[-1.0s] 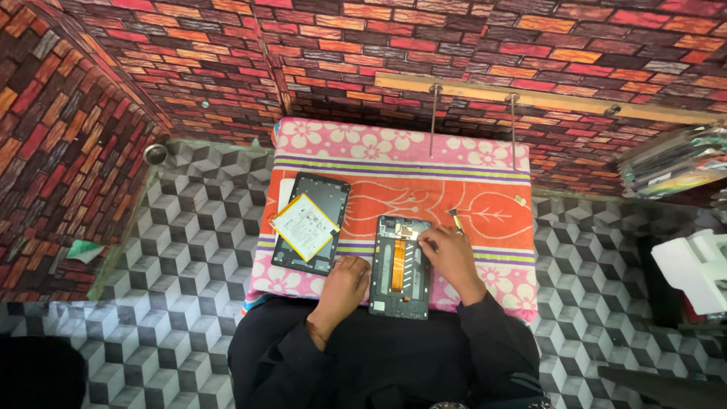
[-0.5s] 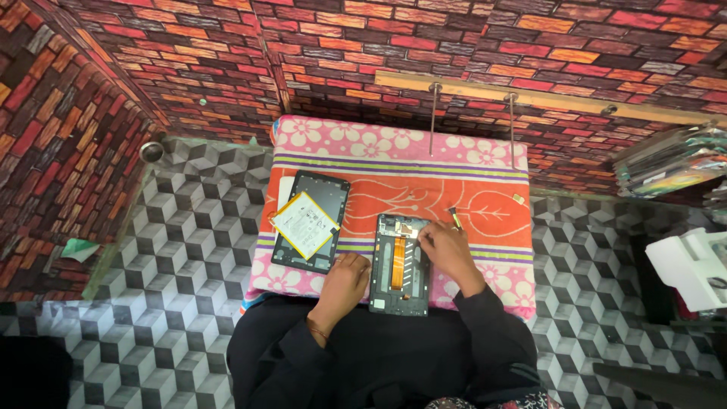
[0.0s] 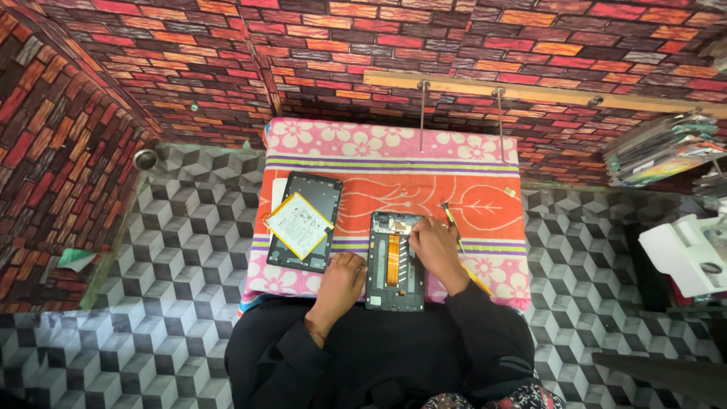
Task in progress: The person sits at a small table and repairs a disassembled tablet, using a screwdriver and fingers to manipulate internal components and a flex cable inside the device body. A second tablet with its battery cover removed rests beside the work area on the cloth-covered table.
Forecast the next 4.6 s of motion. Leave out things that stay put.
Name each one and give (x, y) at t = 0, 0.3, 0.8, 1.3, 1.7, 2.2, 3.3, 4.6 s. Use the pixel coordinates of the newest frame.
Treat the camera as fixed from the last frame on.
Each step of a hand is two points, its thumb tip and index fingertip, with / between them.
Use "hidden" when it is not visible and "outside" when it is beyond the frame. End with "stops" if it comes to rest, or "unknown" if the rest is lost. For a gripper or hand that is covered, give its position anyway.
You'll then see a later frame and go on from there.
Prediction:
left hand: (364, 270)/(363, 266) (364, 269)/(363, 266) (368, 262)/(368, 255) (371, 262)/(379, 245) (367, 266)/(374, 248) (368, 267)/(375, 251) stops
right hand: (412, 234)/(417, 233) (413, 232)/(418, 232) (408, 234)/(414, 234) (418, 237)/(421, 234) (419, 240)/(416, 234) (410, 245)/(409, 241) (405, 249)/(406, 242) (414, 237)/(415, 234)

